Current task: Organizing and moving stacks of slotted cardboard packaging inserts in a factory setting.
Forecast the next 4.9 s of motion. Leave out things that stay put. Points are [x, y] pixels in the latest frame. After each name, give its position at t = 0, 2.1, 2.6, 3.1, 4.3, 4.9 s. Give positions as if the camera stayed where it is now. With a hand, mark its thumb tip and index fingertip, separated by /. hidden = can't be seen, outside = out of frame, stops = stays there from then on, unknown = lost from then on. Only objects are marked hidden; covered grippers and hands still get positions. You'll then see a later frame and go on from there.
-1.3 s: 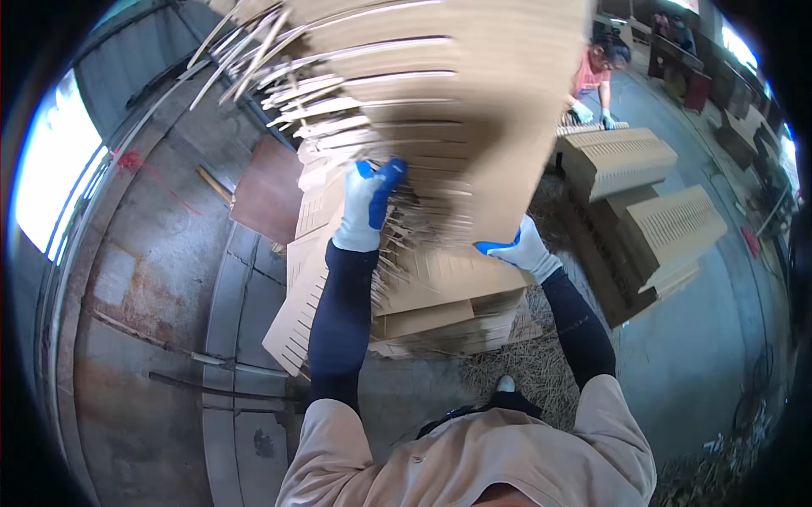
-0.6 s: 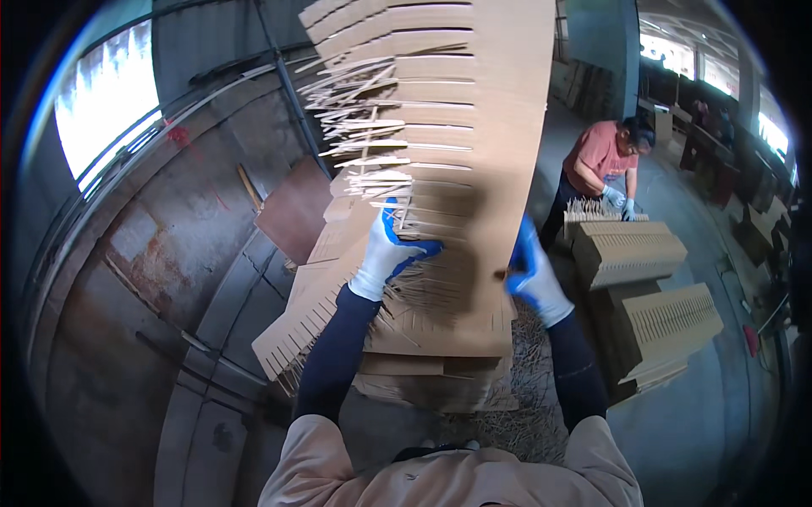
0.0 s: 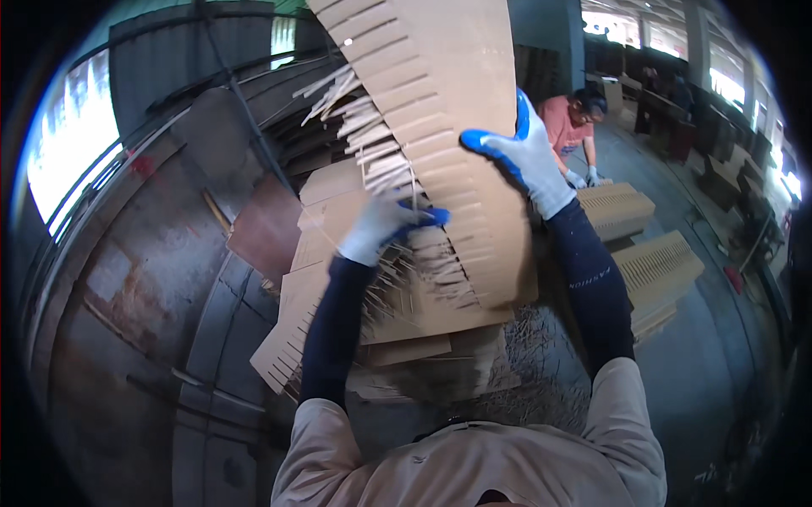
stack of slotted cardboard inserts: [444, 139] [416, 183] [402, 202] [417, 214] [606, 310] [661, 463]
left hand: [421, 211]/[419, 178] [317, 15]/outside unknown
right hand: [469, 133]/[495, 79] [524, 137]/[516, 116] [404, 172]/[417, 134] [449, 214]/[463, 186] [728, 295]/[727, 244] [631, 482]/[655, 457]

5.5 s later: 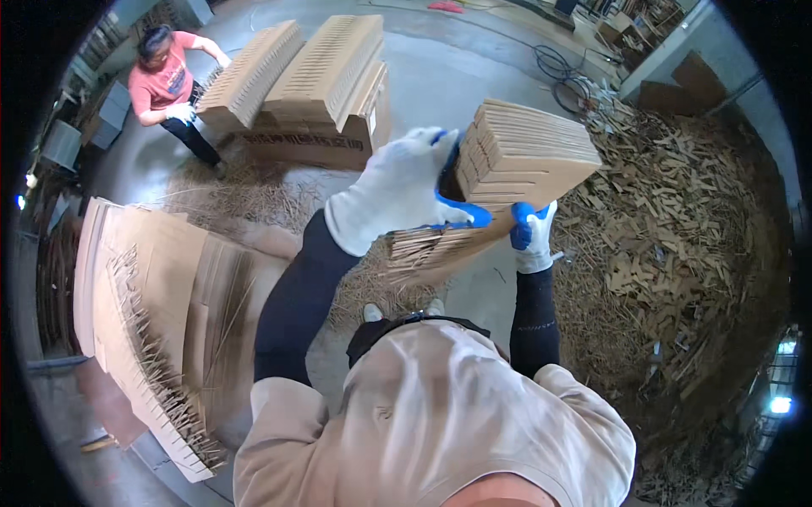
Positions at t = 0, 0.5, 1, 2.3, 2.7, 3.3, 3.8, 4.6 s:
stack of slotted cardboard inserts: [507, 184] [497, 210] [488, 222] [506, 221] [499, 214] [505, 218] [464, 210] [457, 208]
left hand: [479, 220]/[458, 142] [461, 254]/[408, 216] [461, 272]/[423, 241] [358, 250]/[336, 231] [430, 235]/[418, 167] [392, 202]/[383, 172] [429, 245]/[411, 226] [440, 260]/[426, 220]
right hand: [517, 203]/[525, 178] [513, 227]/[530, 193] [521, 230]/[512, 188] [531, 233]/[537, 214] [519, 227]/[523, 200] [539, 224]/[545, 198] [479, 227]/[496, 190] [483, 225]/[488, 190]

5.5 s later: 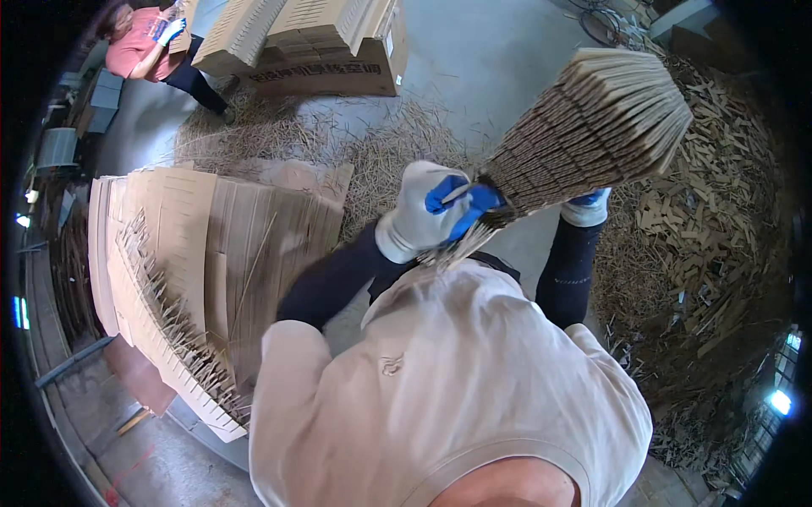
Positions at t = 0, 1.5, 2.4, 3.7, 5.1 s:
stack of slotted cardboard inserts: [558, 152] [555, 138] [568, 131] [534, 115] [582, 108]
left hand: [482, 193]/[472, 195] [478, 209]/[452, 184] [486, 215]/[461, 122] [485, 205]/[476, 204] [445, 200]/[400, 150]
right hand: [604, 140]/[588, 109] [591, 134]/[590, 104] [598, 142]/[598, 113] [580, 111]/[573, 72] [633, 113]/[630, 81]

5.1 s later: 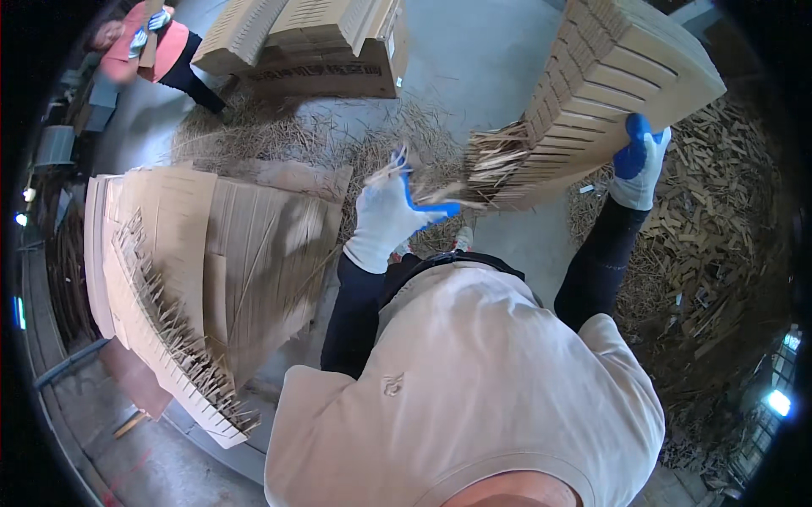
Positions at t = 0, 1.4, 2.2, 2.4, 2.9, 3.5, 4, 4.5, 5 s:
stack of slotted cardboard inserts: [590, 114] [603, 160] [598, 139] [615, 127] [625, 186] [618, 192] [605, 148] [594, 133] [582, 127]
left hand: [452, 204]/[407, 152] [512, 240]/[476, 226] [372, 167]/[381, 184] [353, 185]/[336, 181] [533, 221]/[508, 174] [488, 188]/[475, 175] [492, 191]/[494, 175] [481, 184]/[477, 174] [491, 202]/[478, 157]
right hand: [641, 120]/[637, 88] [649, 142]/[632, 100] [664, 140]/[658, 121] [673, 139]/[674, 116] [683, 149]/[667, 116] [683, 171]/[666, 127] [644, 144]/[639, 114] [633, 146]/[638, 114] [626, 141]/[627, 104]

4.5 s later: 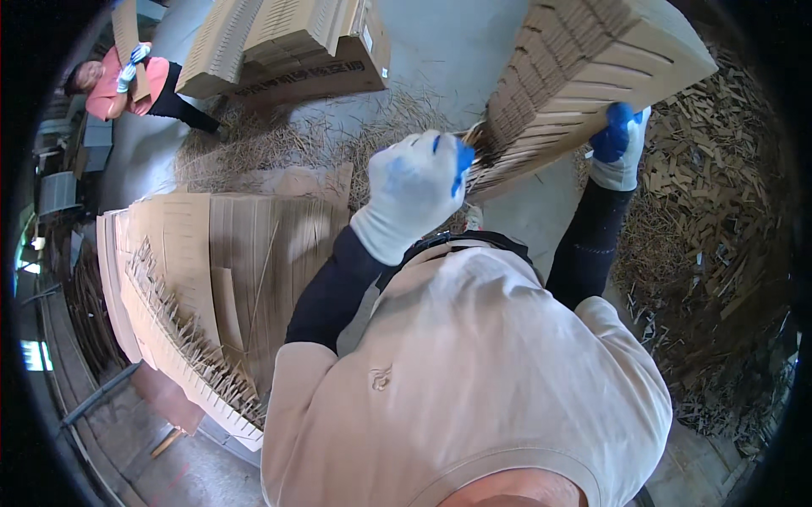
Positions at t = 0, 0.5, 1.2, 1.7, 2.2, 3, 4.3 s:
stack of slotted cardboard inserts: [571, 89] [557, 85] [530, 104] [589, 118] [575, 101] [524, 41] [361, 100]
left hand: [457, 161]/[449, 151] [470, 177]/[449, 134] [468, 219]/[431, 206] [492, 206]/[493, 205] [482, 192]/[465, 195] [421, 27]/[454, 7] [295, 153]/[304, 122]
right hand: [614, 95]/[616, 61] [605, 91]/[600, 52] [594, 100]/[584, 57] [656, 111]/[631, 68] [635, 99]/[626, 64] outside [430, 153]/[454, 144]

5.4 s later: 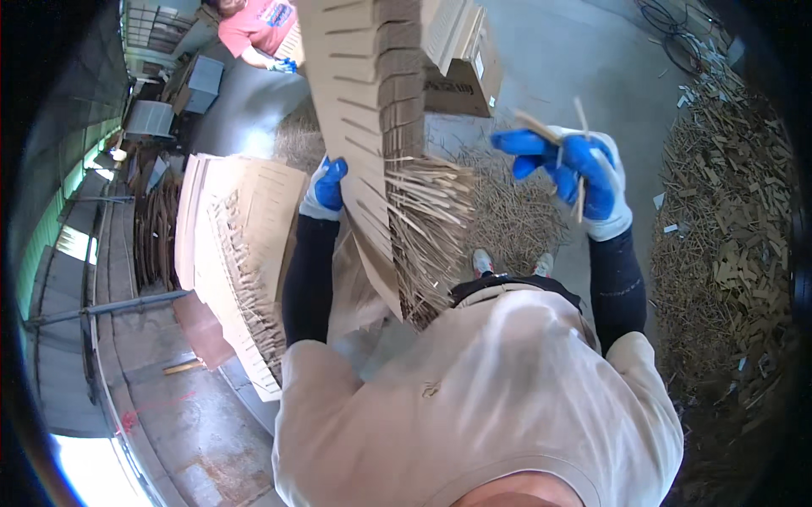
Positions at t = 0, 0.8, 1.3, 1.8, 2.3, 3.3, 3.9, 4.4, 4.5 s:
stack of slotted cardboard inserts: [378, 139] [377, 108] [386, 117] [375, 135] [348, 138] [373, 170] [377, 168] [390, 165] [379, 171]
left hand: [338, 166]/[350, 136] [345, 117]/[343, 98] [360, 132]/[361, 120] [367, 159]/[366, 143] [331, 160]/[325, 144] [354, 185]/[390, 152] [348, 172]/[352, 150] [340, 188]/[344, 155] [338, 189]/[355, 159]
right hand: [559, 140]/[519, 139] [585, 94]/[527, 73] [503, 162]/[516, 127] [449, 234]/[484, 200] [461, 180]/[473, 133] [381, 254]/[413, 238] [432, 155]/[454, 162] [449, 200]/[443, 174] [432, 215]/[423, 190]

